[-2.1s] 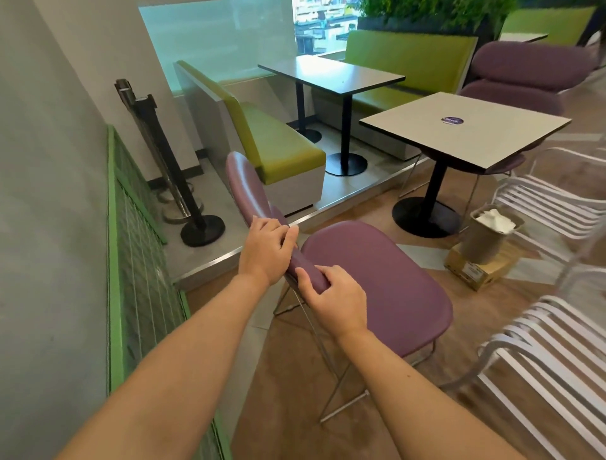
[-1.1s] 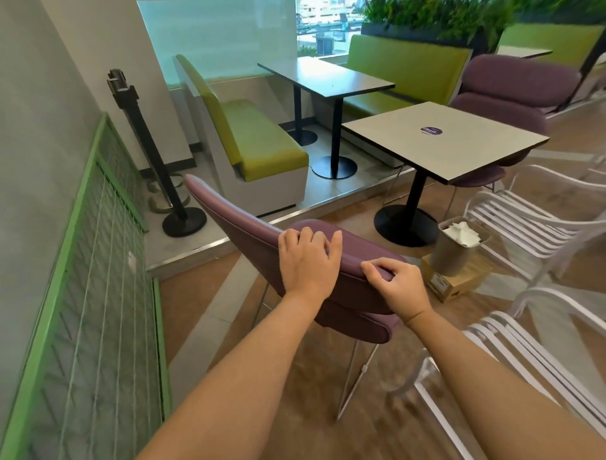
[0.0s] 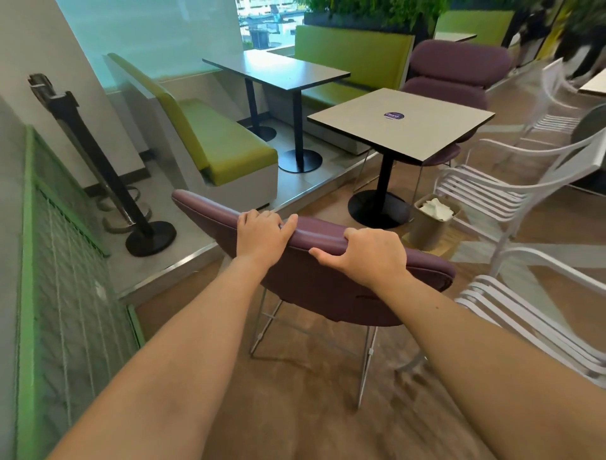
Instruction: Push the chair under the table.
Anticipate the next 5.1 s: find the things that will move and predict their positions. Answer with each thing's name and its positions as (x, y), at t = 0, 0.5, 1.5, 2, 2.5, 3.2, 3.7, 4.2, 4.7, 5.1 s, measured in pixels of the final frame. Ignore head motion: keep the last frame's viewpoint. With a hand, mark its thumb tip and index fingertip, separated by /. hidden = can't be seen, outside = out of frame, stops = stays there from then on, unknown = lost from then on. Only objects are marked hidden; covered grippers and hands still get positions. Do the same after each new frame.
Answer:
purple padded chair with metal legs: (317, 280) (357, 291) (396, 256) (367, 201) (334, 171) (318, 148) (315, 147) (310, 147) (300, 154) (287, 170)
left hand: (290, 216)/(277, 229) (340, 233)/(322, 249) (385, 205)/(368, 226) (362, 161)/(351, 182) (330, 137)/(322, 153) (310, 121)/(305, 132) (311, 120)/(306, 131) (349, 112)/(339, 129) (343, 121)/(335, 137) (324, 141)/(315, 157)
right hand: (312, 250)/(351, 251) (380, 265)/(412, 256) (407, 225)/(428, 223) (384, 172)/(396, 176) (347, 140)/(357, 149) (327, 120)/(337, 130) (328, 117)/(335, 127) (366, 111)/(367, 123) (369, 135)/(369, 134) (349, 145)/(351, 159)

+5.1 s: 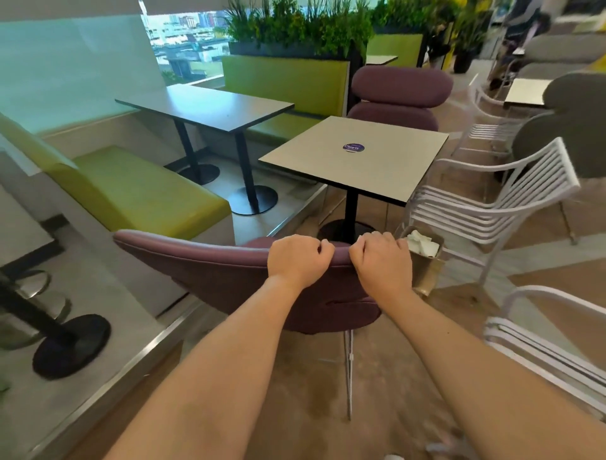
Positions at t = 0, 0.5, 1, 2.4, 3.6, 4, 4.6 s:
purple padded chair with metal legs: (275, 289) (278, 352) (329, 351) (248, 302) (179, 278) (155, 267) (127, 258)
left hand: (323, 237)/(312, 260) (288, 285)/(275, 307) (274, 291)/(269, 274) (186, 254)/(152, 259) (153, 219)/(159, 229) (143, 210)/(147, 225) (136, 210)/(129, 226)
right hand: (363, 240)/(366, 256) (320, 298)/(333, 320) (330, 314)/(338, 323) (227, 277)/(227, 271) (153, 236)/(169, 239) (124, 237)/(166, 251) (106, 236)/(157, 248)

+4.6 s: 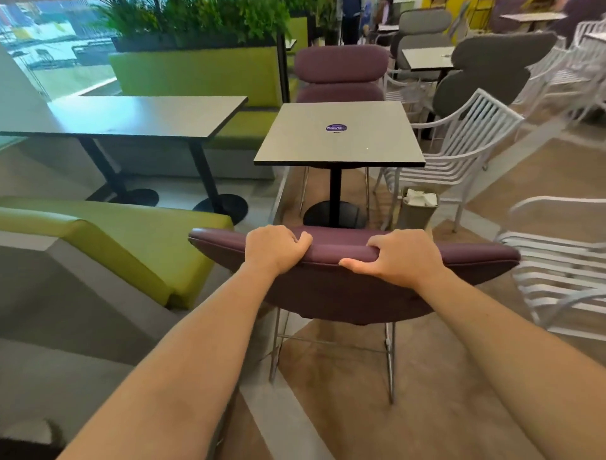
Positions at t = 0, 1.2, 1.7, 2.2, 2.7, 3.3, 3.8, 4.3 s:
purple padded chair with metal legs: (341, 285) (330, 260) (311, 218) (322, 183) (331, 159) (329, 143) stops
left hand: (305, 230)/(287, 255) (289, 209)/(282, 229) (292, 177)/(283, 196) (305, 149)/(297, 166) (317, 136)/(307, 144) (319, 121)/(308, 130) (318, 122)/(307, 132) (308, 119)/(302, 127)
right hand: (345, 262)/(376, 259) (324, 234)/(361, 238) (312, 195)/(341, 199) (326, 160)/(347, 165) (334, 136)/(353, 144) (335, 118)/(352, 129) (334, 120)/(351, 130) (326, 119)/(338, 131)

